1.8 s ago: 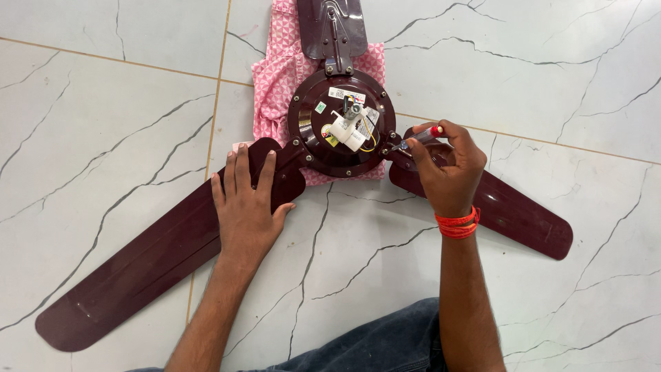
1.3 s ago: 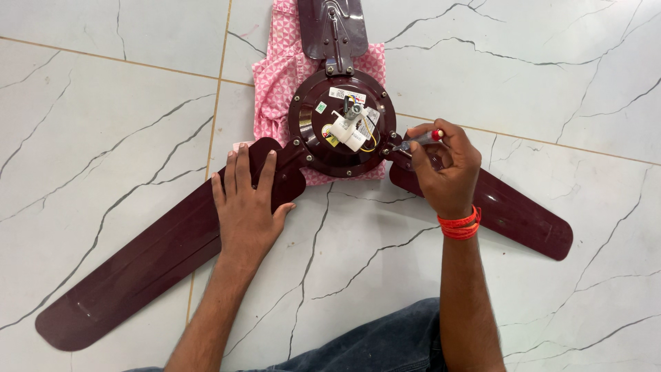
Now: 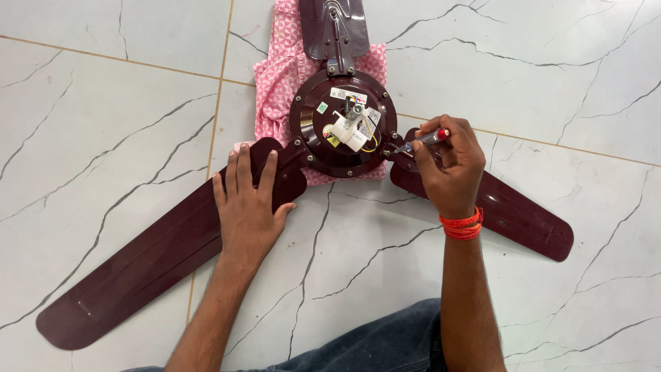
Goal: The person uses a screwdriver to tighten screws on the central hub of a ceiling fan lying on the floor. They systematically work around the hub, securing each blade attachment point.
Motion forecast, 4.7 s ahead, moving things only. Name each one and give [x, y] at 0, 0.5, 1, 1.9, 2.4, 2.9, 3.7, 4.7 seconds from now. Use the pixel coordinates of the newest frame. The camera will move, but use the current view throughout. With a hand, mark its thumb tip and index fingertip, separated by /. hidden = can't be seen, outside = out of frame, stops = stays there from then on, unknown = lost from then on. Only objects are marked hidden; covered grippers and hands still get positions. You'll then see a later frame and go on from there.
screwdriver with red cap: [424, 141] [469, 138] [409, 156] [405, 160] [405, 162] [411, 157] [411, 155] [365, 182]
left hand: [295, 207]/[273, 153] [295, 206]/[273, 153] [296, 206]/[275, 152] [297, 207]/[275, 153] [297, 207]/[275, 153] [296, 206]/[275, 151] [291, 212]/[271, 151] [270, 198]/[261, 143]
right hand: [415, 142]/[427, 122] [452, 126]/[456, 124] [390, 165]/[413, 168] [389, 162]/[411, 168] [390, 163]/[414, 171] [399, 163]/[412, 160] [388, 155]/[409, 158] [348, 183]/[368, 179]

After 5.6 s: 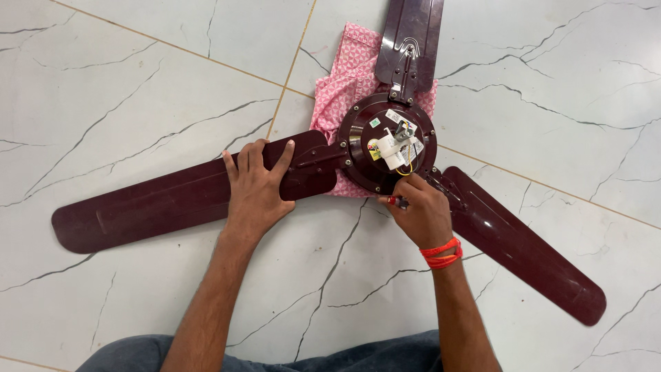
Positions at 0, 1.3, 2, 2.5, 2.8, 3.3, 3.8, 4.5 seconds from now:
screwdriver with red cap: [398, 202] [314, 160] [324, 156] [328, 149] [328, 155] [327, 156] [332, 158] [331, 162]
left hand: [290, 204]/[293, 145] [326, 174]/[304, 130] [322, 165]/[314, 138] [318, 157]/[315, 142] [321, 161]/[315, 145] [321, 162]/[315, 148] [323, 165]/[328, 152] [335, 178]/[330, 162]
right hand: [379, 201]/[399, 198] [356, 194]/[365, 190] stops

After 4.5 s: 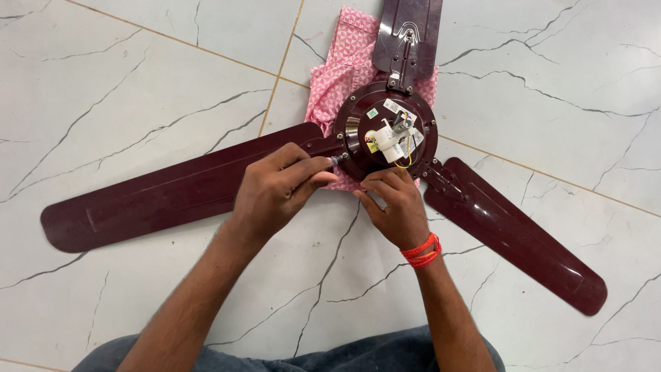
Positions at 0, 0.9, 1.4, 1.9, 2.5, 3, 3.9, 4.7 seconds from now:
screwdriver with red cap: [332, 161] [325, 166] [328, 153] [355, 157] [368, 161] [367, 166] [368, 150] [368, 153]
left hand: [336, 179]/[331, 161] [331, 176]/[306, 175] [334, 159]/[320, 142] [341, 165]/[355, 141] [363, 175]/[373, 154] [371, 178]/[368, 159] [361, 165]/[373, 150] [368, 175]/[372, 147]
right hand: [357, 194]/[363, 187] [358, 192]/[365, 187] [384, 183]/[398, 197] [398, 174]/[396, 186] [395, 170]/[395, 180] [396, 170]/[395, 177] [397, 165]/[396, 175] [396, 164]/[396, 172]

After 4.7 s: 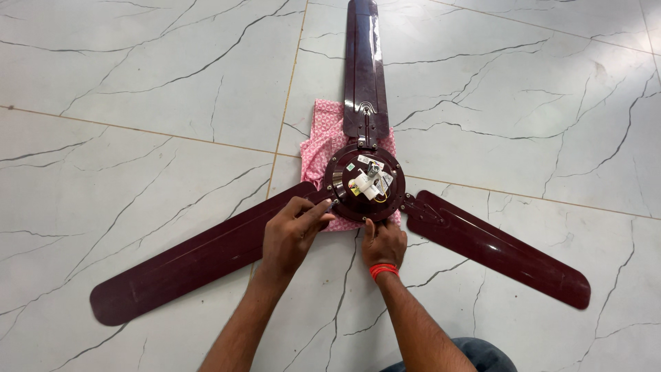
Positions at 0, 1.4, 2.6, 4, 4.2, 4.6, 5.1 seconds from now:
screwdriver with red cap: [328, 204] [310, 203] hidden hidden [276, 212] [299, 208] [330, 239]
maroon fan blade: [207, 256] [207, 256] [209, 259] [195, 266] [194, 267] [181, 264] [181, 264]
left hand: [333, 220]/[329, 198] [304, 200]/[298, 192] [296, 251]/[288, 193] [294, 233]/[277, 194] [283, 207]/[283, 192] [290, 207]/[289, 199] [322, 251]/[320, 234]
right hand: [367, 218]/[372, 227] [367, 220]/[372, 226] [367, 220]/[372, 230] [369, 220]/[373, 228] [370, 220]/[374, 228] [373, 219]/[377, 225] [327, 245]/[346, 228]

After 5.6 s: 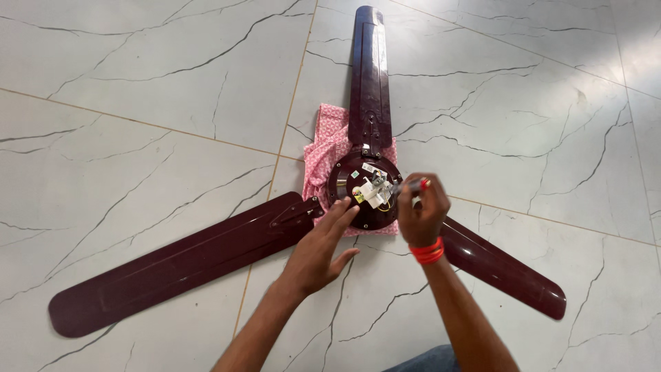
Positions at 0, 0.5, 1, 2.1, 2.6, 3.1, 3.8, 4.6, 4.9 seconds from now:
screwdriver with red cap: [412, 187] [409, 135] [407, 130] [402, 126] [391, 130] [383, 131] [389, 132] stops
left hand: [358, 254]/[355, 206] [374, 238]/[354, 201] stops
right hand: [408, 182]/[404, 186] [404, 134]/[411, 133] [396, 133]/[406, 122] [394, 129]/[404, 112] [395, 118]/[394, 120] [385, 132]/[395, 136] [394, 131]/[388, 131] [389, 135]/[398, 133] [387, 141]/[386, 134]

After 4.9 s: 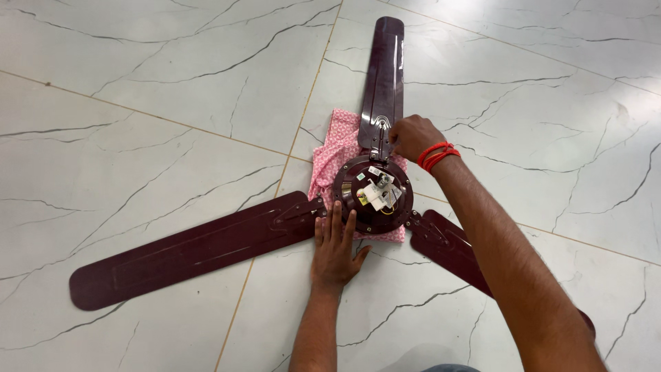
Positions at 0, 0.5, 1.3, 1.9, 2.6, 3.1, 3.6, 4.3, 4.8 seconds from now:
screwdriver with red cap: [391, 148] [396, 151] [384, 141] [382, 142] [379, 143] [379, 143] [381, 143] [387, 144] [389, 142]
right hand: [391, 152]/[391, 146] [406, 148]/[400, 146] [387, 142]/[388, 139] [381, 141]/[395, 142] [382, 143]/[385, 141] [380, 145]/[389, 141] [389, 147]/[404, 144] [395, 150]/[405, 143] [397, 142]/[394, 141]

